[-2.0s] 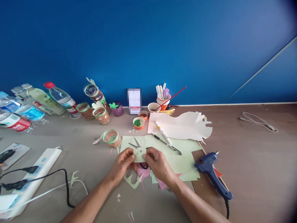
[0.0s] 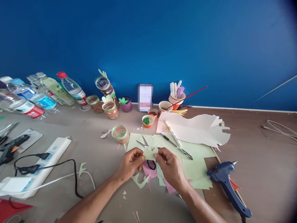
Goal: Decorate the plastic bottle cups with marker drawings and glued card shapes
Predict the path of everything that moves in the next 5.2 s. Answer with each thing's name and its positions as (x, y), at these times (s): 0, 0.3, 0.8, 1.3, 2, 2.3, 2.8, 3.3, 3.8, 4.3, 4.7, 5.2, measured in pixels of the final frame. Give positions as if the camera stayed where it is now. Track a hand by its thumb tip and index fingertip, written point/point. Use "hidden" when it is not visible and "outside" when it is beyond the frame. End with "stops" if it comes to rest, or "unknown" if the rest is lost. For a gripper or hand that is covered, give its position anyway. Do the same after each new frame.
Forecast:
small light green card cutout: (149, 154) (155, 147) (150, 151) (149, 153) (145, 160) (146, 159) (148, 156) (148, 162) (147, 162) (145, 156) (146, 156) (138, 151)
left hand: (146, 156)/(142, 160) (140, 152)/(139, 156) (137, 150)/(138, 154) (141, 155)/(144, 156) (142, 155)/(144, 150) (142, 154)/(144, 151) (142, 154)/(146, 153) (140, 154)/(144, 150) (146, 157)/(144, 160) (145, 156)/(145, 159) (144, 157)/(144, 159) (141, 151)/(138, 152)
right hand: (156, 155)/(160, 161) (158, 152)/(163, 159) (156, 151)/(162, 159) (153, 153)/(157, 159) (151, 160)/(154, 163) (152, 158)/(155, 162) (154, 156)/(157, 161) (155, 158)/(156, 162) (153, 158)/(152, 153) (151, 160)/(155, 166) (153, 156)/(156, 163) (159, 153)/(159, 150)

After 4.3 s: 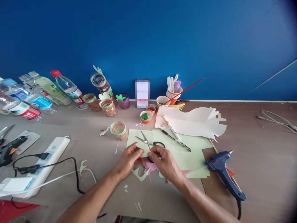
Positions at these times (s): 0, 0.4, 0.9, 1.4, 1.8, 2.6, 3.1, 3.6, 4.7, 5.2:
small light green card cutout: (144, 150) (145, 149) (138, 145) (138, 146) (136, 145) (138, 145) stops
black-handled scissors: (148, 144) (148, 144) (148, 144) (149, 144) (149, 145) (155, 153) (148, 154) stops
left hand: (144, 150)/(144, 153) (143, 150)/(143, 152) (140, 145)/(138, 146) (139, 144)/(138, 142) (140, 144)/(139, 145) (140, 144)/(137, 144) (142, 146)/(142, 145) (142, 146)/(141, 148) stops
right hand: (150, 153)/(154, 158) (152, 149)/(156, 156) (158, 146)/(157, 144) (152, 155)/(155, 149) (156, 154)/(157, 152) (154, 163)/(152, 156) (148, 164)/(148, 158) (147, 165)/(147, 157) (147, 164)/(147, 162) (147, 165)/(146, 160)

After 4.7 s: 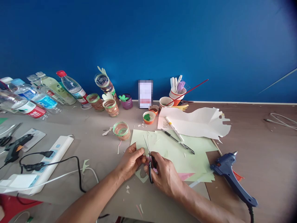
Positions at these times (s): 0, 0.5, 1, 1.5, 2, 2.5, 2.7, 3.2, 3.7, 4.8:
small light green card cutout: (142, 147) (142, 147) (142, 147) (142, 147) (141, 146) (142, 147) (142, 147) (144, 146) (145, 148) (150, 155)
black-handled scissors: (150, 155) (149, 155) (150, 155) (150, 155) (154, 153) (157, 150) (157, 149) (158, 143) (157, 144) (155, 146)
left hand: (146, 148)/(145, 151) (146, 148)/(144, 150) (146, 148)/(144, 151) (144, 147)/(143, 149) (144, 147)/(143, 148) (144, 148)/(143, 148) (144, 147)/(143, 148) (142, 143)/(141, 150) (143, 146)/(143, 149) (146, 151)/(148, 148)
right hand: (150, 166)/(149, 163) (149, 166)/(148, 161) (151, 166)/(148, 160) (151, 166)/(148, 161) (154, 161)/(152, 155) (156, 158)/(155, 154) (157, 158)/(155, 153) (162, 154)/(161, 145) (162, 154)/(160, 146) (159, 156)/(152, 159)

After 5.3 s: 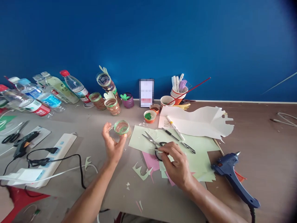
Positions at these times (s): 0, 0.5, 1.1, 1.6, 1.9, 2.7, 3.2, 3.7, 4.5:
small light green card cutout: (151, 149) (157, 149) (154, 151) (156, 154) (156, 154) (155, 152) stops
brown bottle cup with green rim: (121, 130) (121, 130) (145, 153) (143, 149) (142, 147) (143, 148) (142, 151) stops
blue hot glue gun: (229, 171) (229, 171) (229, 171) (229, 171) (229, 171) hidden hidden (262, 159) (179, 160)
left hand: (125, 134)/(109, 124) (129, 132)/(114, 121) (143, 157)/(143, 134) (140, 151)/(141, 135) (136, 143)/(139, 131) (136, 145)/(138, 131) (135, 151)/(141, 135) (133, 146)/(141, 133) (136, 146)/(143, 135)

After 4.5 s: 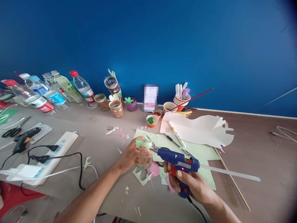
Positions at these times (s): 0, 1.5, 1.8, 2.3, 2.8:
right hand: (176, 170)/(168, 172) (166, 173)/(172, 181) (170, 171)/(172, 179) (171, 167)/(179, 178) (169, 170)/(173, 182)

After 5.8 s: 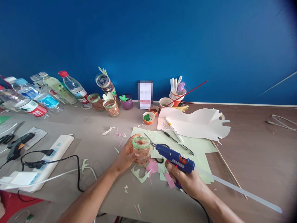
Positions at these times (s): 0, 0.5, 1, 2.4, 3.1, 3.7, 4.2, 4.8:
blue hot glue gun: (178, 161) (178, 162) (179, 161) (177, 164) (201, 167) (215, 171) (224, 176) (224, 176)
left hand: (139, 152)/(141, 136) (135, 152)/(143, 137) (133, 153)/(141, 136) (136, 151)/(141, 135) (132, 143)/(141, 138) (130, 141)/(139, 133) stops
right hand: (166, 162)/(174, 174) (168, 163)/(172, 176) (168, 163)/(173, 176) (164, 165)/(168, 175) (199, 174)/(194, 166) (220, 182)/(219, 171) (235, 186)/(232, 172) (153, 159)/(154, 154)

